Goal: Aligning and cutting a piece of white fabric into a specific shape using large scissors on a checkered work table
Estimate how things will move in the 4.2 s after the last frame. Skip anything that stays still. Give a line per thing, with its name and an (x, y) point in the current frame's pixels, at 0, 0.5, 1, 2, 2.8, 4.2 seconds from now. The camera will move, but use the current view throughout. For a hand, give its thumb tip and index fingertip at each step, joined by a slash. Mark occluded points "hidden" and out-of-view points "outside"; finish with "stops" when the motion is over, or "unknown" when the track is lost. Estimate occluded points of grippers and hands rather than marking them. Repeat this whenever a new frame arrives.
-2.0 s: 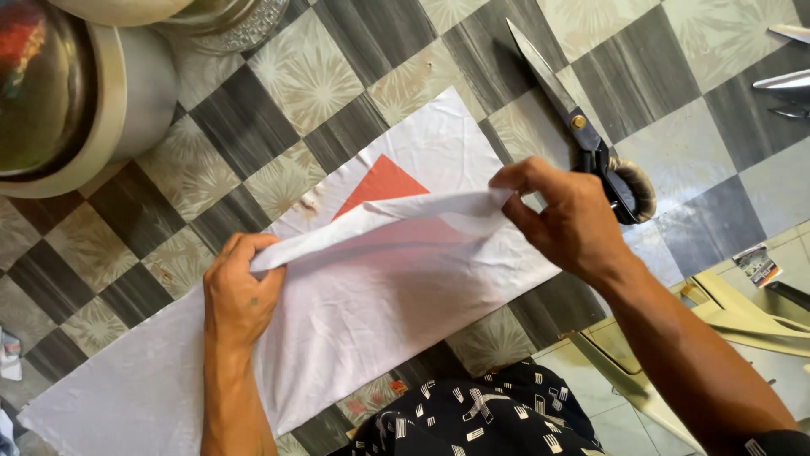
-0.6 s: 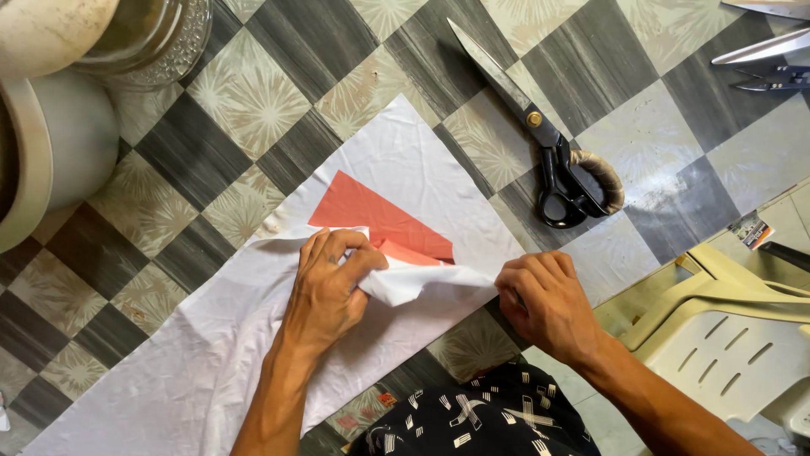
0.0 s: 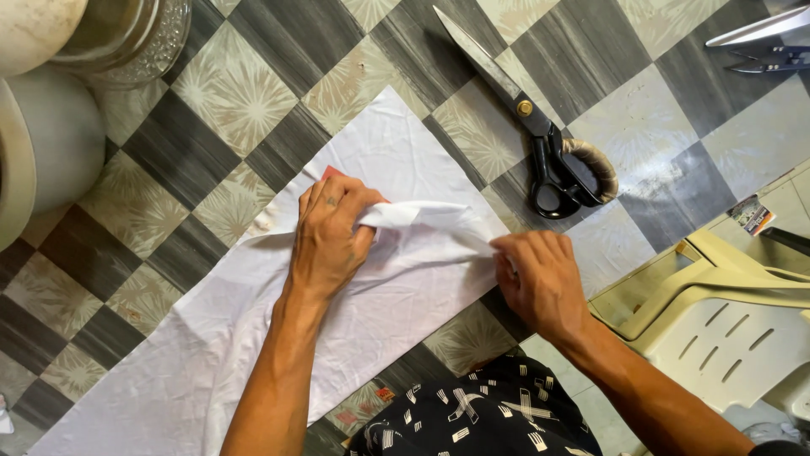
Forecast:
long white fabric: (278, 304) (304, 301) (288, 304) (273, 322) (255, 328) (247, 341)
left hand: (376, 213)/(380, 205) (364, 228)/(367, 217) (372, 197)/(370, 179) (274, 238)/(258, 222) (235, 238)/(235, 237) (253, 248)/(253, 247)
right hand: (500, 255)/(497, 245) (496, 273)/(487, 274) (502, 261)/(507, 237) (401, 159)/(397, 144) (404, 144)/(402, 138) (364, 147)/(357, 140)

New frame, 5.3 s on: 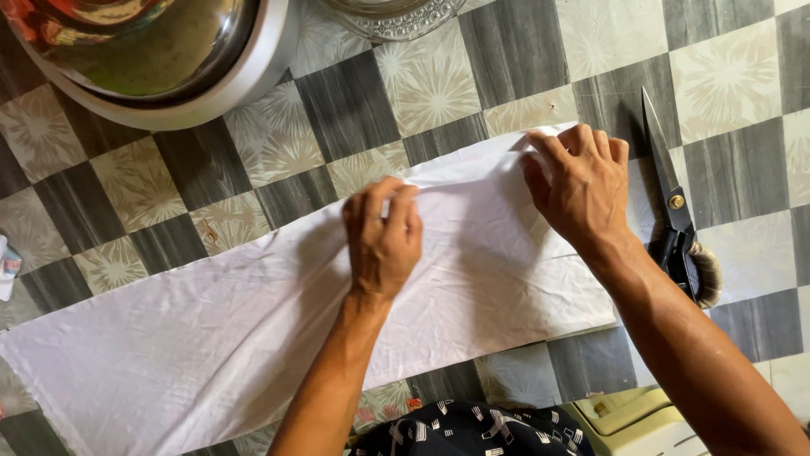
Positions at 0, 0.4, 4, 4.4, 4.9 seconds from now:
long white fabric: (335, 298) (323, 299) (200, 336) (248, 316) (305, 282)
left hand: (410, 202)/(415, 189) (459, 211)/(467, 191) (26, 333)/(13, 333) (16, 325)/(2, 315) unknown
right hand: (525, 163)/(530, 138) (534, 151)/(544, 125) unknown

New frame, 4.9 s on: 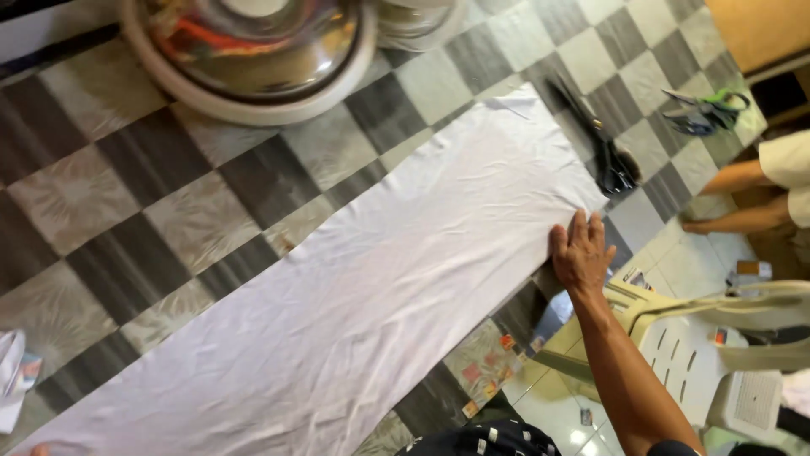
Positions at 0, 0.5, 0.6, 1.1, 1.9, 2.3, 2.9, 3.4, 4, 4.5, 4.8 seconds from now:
long white fabric: (354, 304) (411, 267) (420, 262) (422, 271) (402, 301) (419, 301) (435, 260) (464, 254) (488, 236) (475, 235) (469, 237)
right hand: (558, 225)/(579, 208) (577, 233)/(597, 208) (589, 224)/(609, 199) (506, 344)/(493, 307) (563, 265)/(583, 233) (576, 259)/(601, 234) (558, 254)/(601, 236) (554, 261)/(599, 235) (614, 205)/(623, 200) (621, 202)/(624, 202) (625, 202)/(629, 202)

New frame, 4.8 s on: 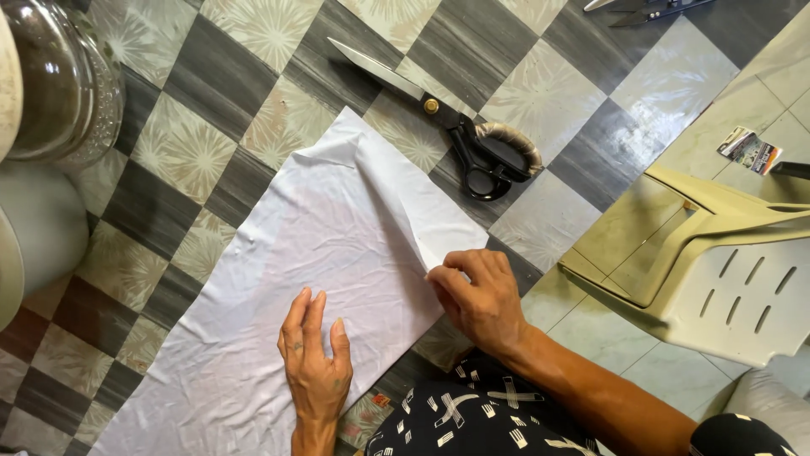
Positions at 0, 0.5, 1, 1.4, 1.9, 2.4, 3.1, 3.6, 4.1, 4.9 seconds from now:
long white fabric: (291, 317) (284, 322) (296, 316) (296, 316) (296, 316) (296, 316) (305, 280) (303, 276) stops
large black tailor's scissors: (438, 111) (438, 111) (439, 110) (516, 184) (522, 397) (523, 385) (514, 339) (517, 346) (514, 356) (488, 353)
left hand: (335, 323)/(321, 297) (346, 320)/(335, 294) (402, 241)/(386, 214) (383, 330)/(379, 309) (412, 343)/(416, 326) (412, 341)/(418, 323) (417, 339)/(420, 320) stops
right hand: (430, 274)/(436, 272) (461, 246)/(470, 240) (493, 178)/(484, 155) (551, 264)/(557, 194) outside/(547, 403) (538, 452)/(545, 390) (538, 406)/(540, 338) (538, 415)/(544, 352) (526, 424)/(542, 366) (484, 418)/(511, 370)

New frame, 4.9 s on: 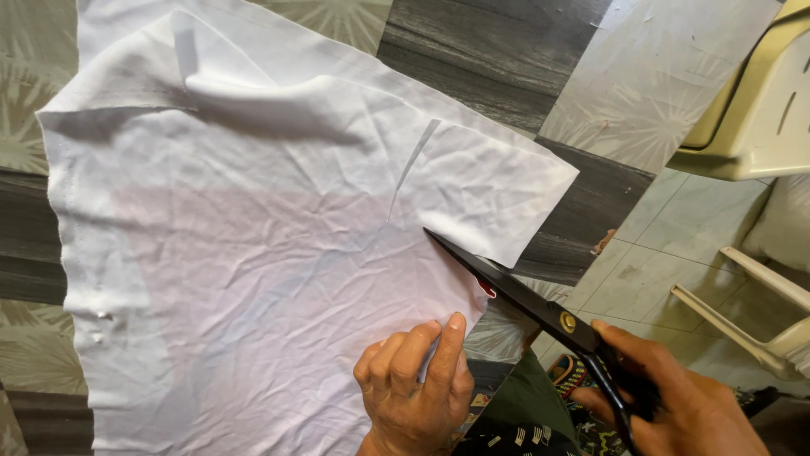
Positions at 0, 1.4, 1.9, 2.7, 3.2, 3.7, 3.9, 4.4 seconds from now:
long white fabric: (259, 285) (246, 396) (263, 400) (261, 403) (258, 402) (253, 420) (250, 433) (245, 433)
large black tailor's scissors: (570, 326) (583, 235) (591, 205) (515, 201) (492, 201) (440, 189) (420, 197) (365, 201)
left hand: (455, 354)/(458, 323) (435, 389)/(427, 371) (445, 347)/(429, 326) (442, 342)/(429, 317) (437, 345)/(425, 321) (433, 346)/(421, 325) (427, 354)/(416, 327) (417, 362)/(411, 337)
right hand: (584, 404)/(601, 325) (642, 356)/(626, 247) (711, 315)/(630, 178) (609, 308)/(565, 187) (566, 318)/(544, 180) (517, 285)/(495, 191) (491, 300)/(472, 187) (431, 311)/(430, 211)

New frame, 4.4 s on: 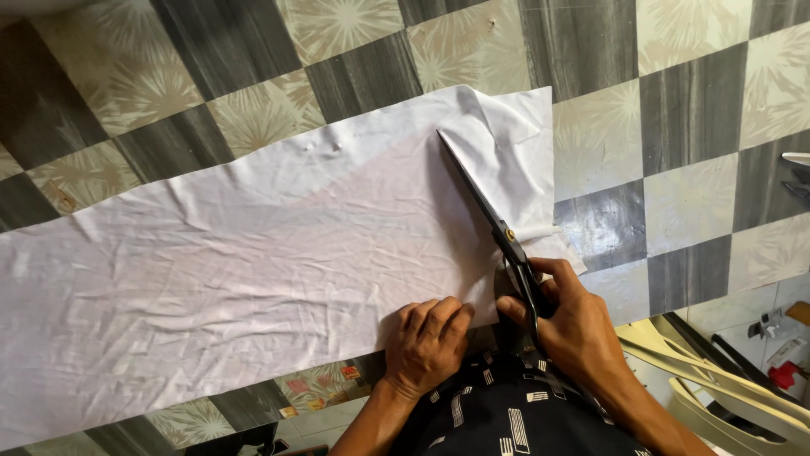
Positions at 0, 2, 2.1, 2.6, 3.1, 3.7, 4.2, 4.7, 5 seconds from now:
long white fabric: (253, 272) (197, 339) (223, 323) (252, 301) (304, 285) (325, 276) (309, 283) (288, 295) (277, 290)
large black tailor's scissors: (510, 238) (712, 35) (692, 43) (649, 52) (593, 36) (601, 22) (595, 33) (573, 64) (580, 78)
white fabric offcut: hidden (612, 11) outside stops
left hand: (463, 319)/(470, 307) (463, 357)/(446, 342) (466, 354)/(450, 335) (461, 347)/(450, 329) (456, 344)/(448, 326) (466, 351)/(452, 329) (466, 343)/(464, 331) stops
right hand: (499, 303)/(523, 266) (757, 85)/(747, 22) (761, 97)/(740, 25) (740, 73)/(662, 42) (703, 40)/(617, 2) (697, 61)/(607, 30) (721, 22)/outside (678, 76)/(587, 28) (688, 98)/(608, 44)

